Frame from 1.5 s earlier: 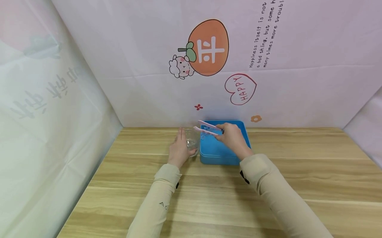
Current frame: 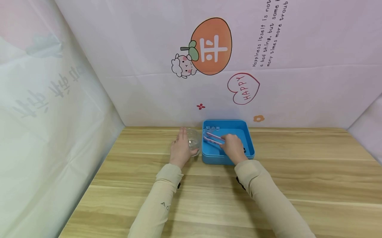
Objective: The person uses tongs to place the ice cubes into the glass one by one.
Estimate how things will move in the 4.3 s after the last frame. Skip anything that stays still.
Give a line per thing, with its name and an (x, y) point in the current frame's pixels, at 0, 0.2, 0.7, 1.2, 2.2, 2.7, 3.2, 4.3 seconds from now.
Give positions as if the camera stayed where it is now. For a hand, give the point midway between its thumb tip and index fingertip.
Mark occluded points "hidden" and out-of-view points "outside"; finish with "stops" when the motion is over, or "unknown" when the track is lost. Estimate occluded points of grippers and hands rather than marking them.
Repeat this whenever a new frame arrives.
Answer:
pink plastic tongs: (215, 139) (215, 140) (215, 140) (215, 140) (223, 136) (226, 133) (224, 129) (207, 139)
clear ice cube: (207, 136) (207, 136) (207, 136) (207, 136) (214, 133) (215, 129) (212, 125) (194, 137)
right hand: (224, 142) (224, 142) (224, 141) (224, 141) (233, 139) (235, 136) (235, 133) (217, 142)

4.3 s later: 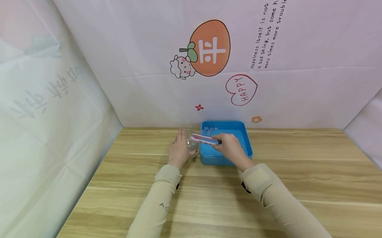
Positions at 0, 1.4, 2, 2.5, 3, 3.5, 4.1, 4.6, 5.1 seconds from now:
pink plastic tongs: (205, 139) (208, 132) (219, 133) (216, 139) (214, 139) (214, 140) (217, 139) (223, 132) (220, 128)
clear ice cube: hidden hidden hidden (207, 134) (207, 134) (206, 135) (208, 136) (213, 128) (208, 125)
right hand: (216, 143) (219, 136) (228, 136) (226, 141) (223, 141) (223, 142) (226, 140) (233, 135) (229, 131)

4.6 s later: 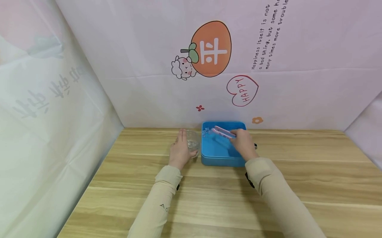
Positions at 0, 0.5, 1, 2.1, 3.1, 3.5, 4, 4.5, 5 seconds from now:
pink plastic tongs: (224, 133) (221, 129) (210, 133) (205, 140) (208, 131) (218, 125) (221, 130) (222, 134) (221, 134)
clear ice cube: (214, 129) (209, 126) (198, 130) (192, 138) (192, 144) hidden hidden hidden hidden
right hand: (234, 135) (230, 132) (219, 136) (213, 143) (218, 134) (226, 128) (229, 132) (231, 135) (230, 136)

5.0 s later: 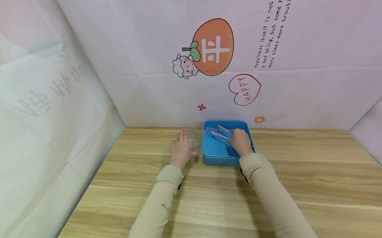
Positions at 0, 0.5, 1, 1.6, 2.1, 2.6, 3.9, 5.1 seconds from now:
pink plastic tongs: (223, 134) (221, 136) (221, 137) (222, 137) (225, 132) (227, 126) (204, 136) (205, 136)
clear ice cube: (215, 130) (212, 132) (212, 133) (213, 134) (215, 130) (217, 123) (192, 134) (193, 143)
right hand: (232, 136) (230, 137) (231, 138) (231, 138) (234, 135) (236, 129) (213, 139) (214, 138)

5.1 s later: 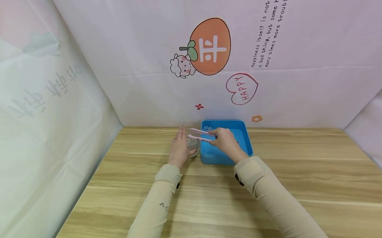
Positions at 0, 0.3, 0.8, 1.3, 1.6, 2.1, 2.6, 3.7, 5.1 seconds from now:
pink plastic tongs: (202, 136) (207, 127) (215, 129) (214, 135) (214, 134) (214, 136) (214, 136) (223, 129) (204, 136)
clear ice cube: hidden hidden hidden (206, 132) (206, 132) (206, 132) (206, 133) (213, 126) (191, 133)
right hand: (212, 137) (217, 131) (223, 132) (224, 137) (223, 136) (224, 138) (224, 138) (232, 132) (213, 138)

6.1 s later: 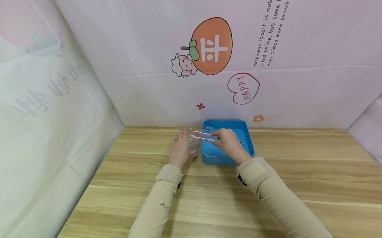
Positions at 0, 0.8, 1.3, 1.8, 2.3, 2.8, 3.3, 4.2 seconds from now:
pink plastic tongs: (205, 136) (205, 136) (211, 128) (217, 134) (213, 136) stops
clear ice cube: (193, 134) (192, 142) hidden hidden hidden hidden hidden hidden
right hand: (214, 139) (214, 139) (221, 131) (227, 136) (223, 139) stops

